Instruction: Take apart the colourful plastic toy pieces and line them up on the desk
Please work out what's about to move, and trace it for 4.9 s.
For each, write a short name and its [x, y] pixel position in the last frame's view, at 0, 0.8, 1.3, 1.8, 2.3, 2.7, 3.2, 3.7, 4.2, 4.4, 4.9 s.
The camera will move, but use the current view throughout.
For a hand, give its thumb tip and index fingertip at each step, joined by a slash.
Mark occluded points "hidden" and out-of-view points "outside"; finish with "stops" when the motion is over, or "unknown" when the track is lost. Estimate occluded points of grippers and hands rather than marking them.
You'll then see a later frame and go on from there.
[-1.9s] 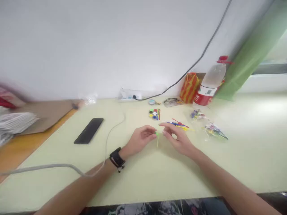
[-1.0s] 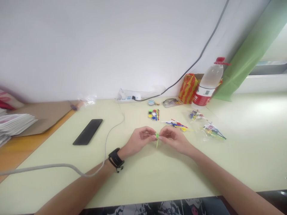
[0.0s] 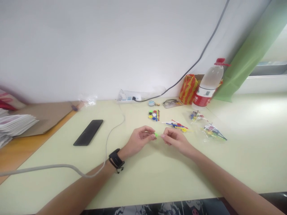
green plastic spinner arrow: [157, 136] [157, 135] [157, 136] [157, 137] [156, 135] [157, 136] [156, 135] [157, 137] [152, 134] [151, 134] [149, 137]
white plastic spinner arrow: [169, 123] [169, 123] [169, 123] [169, 123] [169, 123] [169, 123] [169, 123] [165, 123] [162, 124] [159, 129] [155, 135]
yellow plastic spinner arrow: [184, 130] [184, 130] [184, 130] [184, 130] [184, 130] [184, 130] [184, 130] hidden hidden hidden [164, 139]
red plastic spinner arrow: [179, 125] [179, 125] [179, 125] [179, 125] [179, 125] [179, 125] [179, 125] [178, 125] [171, 129] [168, 131] [160, 136]
blue plastic spinner arrow: [174, 125] [174, 125] [174, 125] [174, 125] [174, 125] [174, 125] [174, 125] [171, 124] [169, 127] [165, 129] [157, 143]
left hand: [156, 137]/[154, 134] [156, 136]/[155, 133] [155, 136]/[155, 134] [157, 138]/[157, 136] [155, 136]/[154, 133] [156, 137]/[155, 135] [156, 138]/[155, 135] [157, 144]/[161, 134] [149, 135]/[153, 133] [149, 135]/[154, 129] [157, 147]/[157, 127]
right hand: [160, 135]/[167, 141] [161, 132]/[159, 125] [161, 133]/[164, 136] [157, 137]/[160, 138] [162, 131]/[170, 146] [159, 134]/[164, 136] [160, 134]/[162, 134] [173, 126]/[172, 119] [170, 132]/[165, 124] [168, 133]/[161, 127] [159, 148]/[156, 126]

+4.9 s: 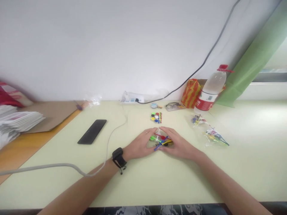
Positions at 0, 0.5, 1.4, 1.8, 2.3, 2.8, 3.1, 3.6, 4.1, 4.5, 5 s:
clear plastic bag: [157, 96] [157, 96] [157, 96] [157, 96] [162, 90] [159, 108] [156, 111] [154, 107] [157, 112] [155, 101] [153, 94]
left hand: [159, 148]/[160, 129] [160, 148]/[164, 136] [173, 84]/[171, 88] [138, 91]/[138, 92] [142, 92]/[142, 89] [151, 102]/[148, 107] [147, 103]/[144, 108] [139, 101]/[139, 104] [141, 106]/[143, 108] [141, 106]/[142, 109] [137, 99]/[137, 101]
right hand: [162, 150]/[159, 128] [161, 148]/[158, 131] [171, 121]/[169, 117] [166, 104]/[163, 98] [172, 92]/[170, 86] [161, 97]/[160, 96] [162, 98]/[164, 100] [162, 113]/[159, 102] [166, 115]/[160, 106] [165, 111]/[160, 103] [166, 107]/[162, 103]

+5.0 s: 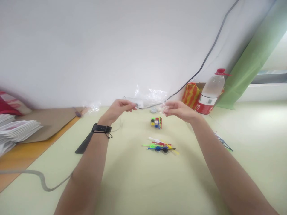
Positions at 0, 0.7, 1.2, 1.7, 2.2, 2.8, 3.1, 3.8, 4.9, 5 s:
white plastic spinner arrow: [157, 141] [157, 141] [157, 141] [157, 141] [157, 141] [157, 141] [157, 141] [155, 140] [156, 115] [156, 115]
clear plastic bag: [152, 100] [154, 103] [153, 105] [152, 106] [149, 106] [159, 116] [157, 118] [148, 117] [151, 120] [151, 120]
left hand: [136, 105]/[136, 107] [143, 110]/[140, 111] [145, 112]/[144, 104] [143, 99]/[147, 103] [143, 98]/[144, 98] [162, 128]/[165, 109] [156, 126]/[159, 113] [143, 123]/[144, 113] [146, 128]/[151, 117] [146, 129]/[151, 117]
right hand: [165, 113]/[162, 108] [164, 104]/[170, 107] [166, 101]/[169, 101] [162, 102]/[155, 107] [162, 100]/[151, 104] [160, 98]/[154, 111] [156, 103]/[153, 115] [155, 143]/[157, 141] [161, 111]/[170, 117] [161, 110]/[170, 116]

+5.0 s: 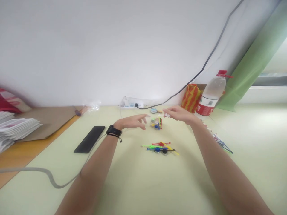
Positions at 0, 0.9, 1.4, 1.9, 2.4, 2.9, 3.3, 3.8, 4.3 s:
white plastic spinner arrow: [156, 116] [156, 118] [153, 120] [151, 122] [144, 129] [145, 132] [145, 131] [142, 132] [141, 127]
clear plastic bag: [152, 121] [151, 121] [151, 122] [150, 123] [149, 124] [148, 129] [148, 129] [146, 128] [144, 123]
left hand: [146, 129]/[151, 118] [152, 124]/[159, 118] [152, 120]/[159, 118] [152, 119]/[160, 117] [151, 114]/[160, 117] [157, 115]/[163, 129] [153, 119]/[161, 124] [149, 122]/[157, 121] [149, 121]/[155, 117]
right hand: [162, 110]/[171, 117] [161, 111]/[161, 113] [162, 113]/[160, 113] [163, 114]/[161, 114] [161, 104]/[162, 116] [161, 121]/[153, 129] [160, 120]/[150, 121] [163, 109]/[163, 115] [164, 144]/[162, 142]

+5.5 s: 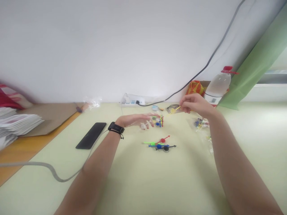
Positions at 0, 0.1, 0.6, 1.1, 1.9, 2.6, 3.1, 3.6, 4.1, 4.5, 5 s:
white plastic spinner arrow: [143, 125] [143, 125] [147, 127] [147, 128] [148, 126] [146, 123] [140, 120] [138, 117] [143, 119] [146, 121] hidden
yellow plastic spinner arrow: [173, 110] [171, 107] [156, 117] [155, 121] [153, 122] [149, 119] [143, 117] [140, 112] [141, 114] [145, 116] [151, 121]
red plastic spinner arrow: [163, 140] [163, 140] [163, 140] [163, 140] [163, 140] [163, 140] [163, 140] [163, 139] [168, 139] [163, 117] [166, 104]
clear plastic bag: [147, 122] [147, 122] [151, 122] [151, 123] [152, 121] [150, 118] [146, 115] [143, 112] [147, 114] [150, 119] [155, 122]
left hand: [152, 118]/[159, 117] [152, 118]/[160, 116] [156, 118]/[164, 118] [156, 117]/[165, 120] [156, 116]/[164, 117] [151, 110]/[159, 118] [145, 113]/[148, 118] [143, 115]/[144, 110] [148, 121]/[147, 116] [152, 124]/[150, 120] [158, 133]/[158, 127]
right hand: [181, 107]/[181, 108] [181, 104]/[180, 104] [165, 112]/[163, 112] [160, 117]/[161, 116] [157, 112]/[160, 117] [163, 108]/[161, 107] [165, 110]/[163, 111] [163, 144]/[159, 142] [164, 141]/[161, 140] [169, 115]/[169, 115] [172, 100]/[172, 100]

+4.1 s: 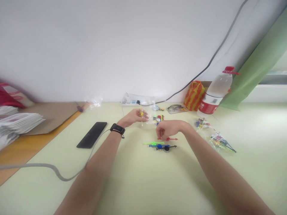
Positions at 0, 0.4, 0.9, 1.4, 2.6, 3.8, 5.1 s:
green plastic spinner arrow: [153, 144] [153, 144] [153, 144] [153, 144] [153, 144] [153, 144] [160, 111]
yellow plastic spinner arrow: [141, 113] [145, 116] [152, 121] [151, 120] [147, 116] [145, 114] [145, 117]
red plastic spinner arrow: [168, 139] [164, 117] [167, 104] [166, 113] [159, 119] [156, 121] [155, 124]
clear plastic bag: [147, 114] [151, 119] [155, 122] [155, 120] [154, 117] [152, 117] [152, 119]
left hand: [148, 121]/[147, 116] [153, 124]/[151, 120] [159, 133]/[158, 127] [157, 131]/[157, 124] [153, 125]/[153, 119] [150, 124]/[148, 118] [149, 126]/[151, 121]
right hand: [164, 141]/[161, 140] [170, 116]/[169, 115] [173, 100]/[173, 101] [171, 109]/[170, 110] [167, 115]/[164, 111] [164, 144]/[163, 145] [166, 108]/[164, 109]

